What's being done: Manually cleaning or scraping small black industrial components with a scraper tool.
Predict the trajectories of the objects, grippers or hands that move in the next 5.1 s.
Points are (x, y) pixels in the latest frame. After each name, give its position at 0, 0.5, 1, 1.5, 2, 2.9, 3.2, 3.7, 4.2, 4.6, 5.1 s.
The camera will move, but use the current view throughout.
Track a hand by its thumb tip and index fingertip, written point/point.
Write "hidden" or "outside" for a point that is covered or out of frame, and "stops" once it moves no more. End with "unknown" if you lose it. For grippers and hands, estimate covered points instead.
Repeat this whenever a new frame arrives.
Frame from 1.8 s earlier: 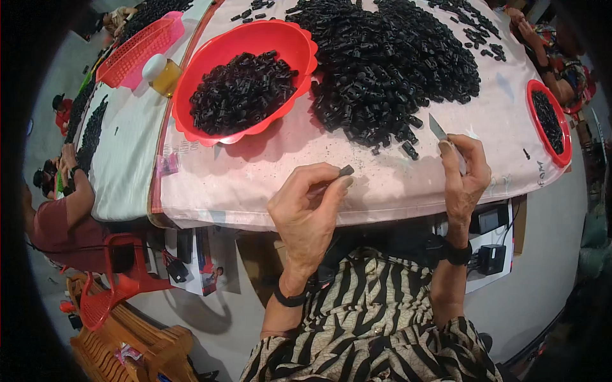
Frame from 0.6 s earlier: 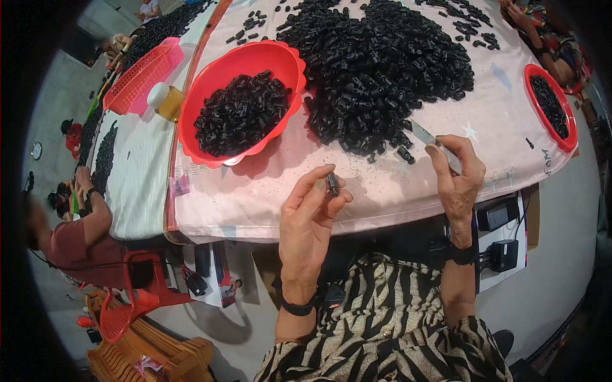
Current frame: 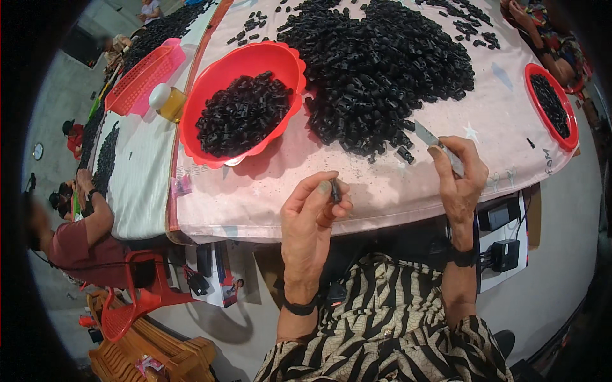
metal scraper blade: (431, 140) (352, 203) (351, 202) (350, 201) (350, 200) (427, 140) (423, 141) (359, 200) (352, 201) (371, 185) (421, 140)
left hand: (325, 190)/(333, 175) (323, 195)/(332, 175) (325, 197)/(333, 177) (325, 196)/(332, 176) (324, 194)/(332, 175) (331, 194)/(339, 181) (338, 197)/(340, 178) (326, 195)/(333, 174) (324, 194)/(331, 176) (324, 193)/(331, 175) (333, 196)/(337, 181)
right hand: (435, 150)/(441, 143) (360, 211)/(370, 197) (357, 208)/(368, 196) (357, 209)/(368, 196) (356, 206)/(365, 194) (429, 148)/(437, 141) (426, 148)/(433, 140) (368, 204)/(377, 190) (358, 207)/(367, 195) (376, 190)/(385, 181) (423, 147)/(432, 139)

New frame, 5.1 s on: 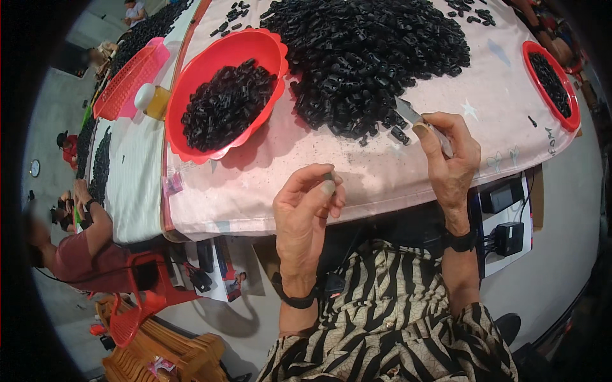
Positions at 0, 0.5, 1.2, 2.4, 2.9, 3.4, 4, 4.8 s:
metal scraper blade: (416, 119) (399, 140) (348, 187) (365, 156) (349, 179) (434, 103) (446, 102) (443, 106)
small black component: (329, 180) (329, 176) (329, 176) (329, 177) (331, 187) (335, 182) (295, 161) hidden
small black component: (400, 136) (400, 136) (400, 136) (400, 136) (400, 136) (400, 136) (400, 136) (379, 147)
left hand: (324, 184)/(327, 168) (322, 183)/(324, 158) (315, 182)/(323, 161) (318, 182)/(324, 160) (317, 183)/(327, 165) (324, 181)/(331, 166) (299, 167)/(294, 145) (395, 155)/(401, 144)
right hand: (419, 126)/(428, 118) (405, 147)/(413, 138) (355, 195)/(363, 180) (364, 170)/(375, 160) (355, 189)/(365, 175) (436, 114)/(441, 109) (452, 110)/(458, 106) (447, 113)/(453, 109)

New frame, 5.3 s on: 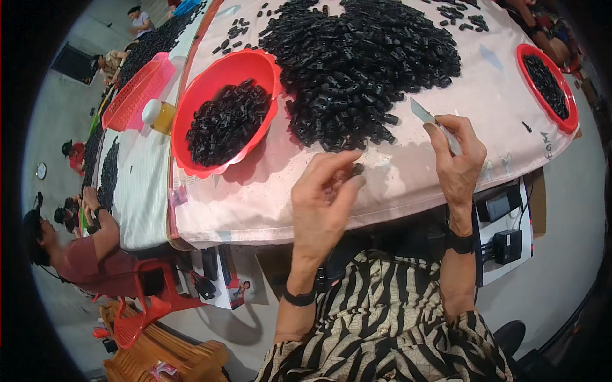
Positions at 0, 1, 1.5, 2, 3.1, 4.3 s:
small black component: (355, 170) (312, 182) (317, 191) (324, 190) hidden hidden
left hand: (359, 180)/(356, 158) (309, 187)/(310, 172) (302, 182)/(313, 175) (319, 192)/(320, 175) (363, 146)/(354, 138) (323, 191)/(324, 179)

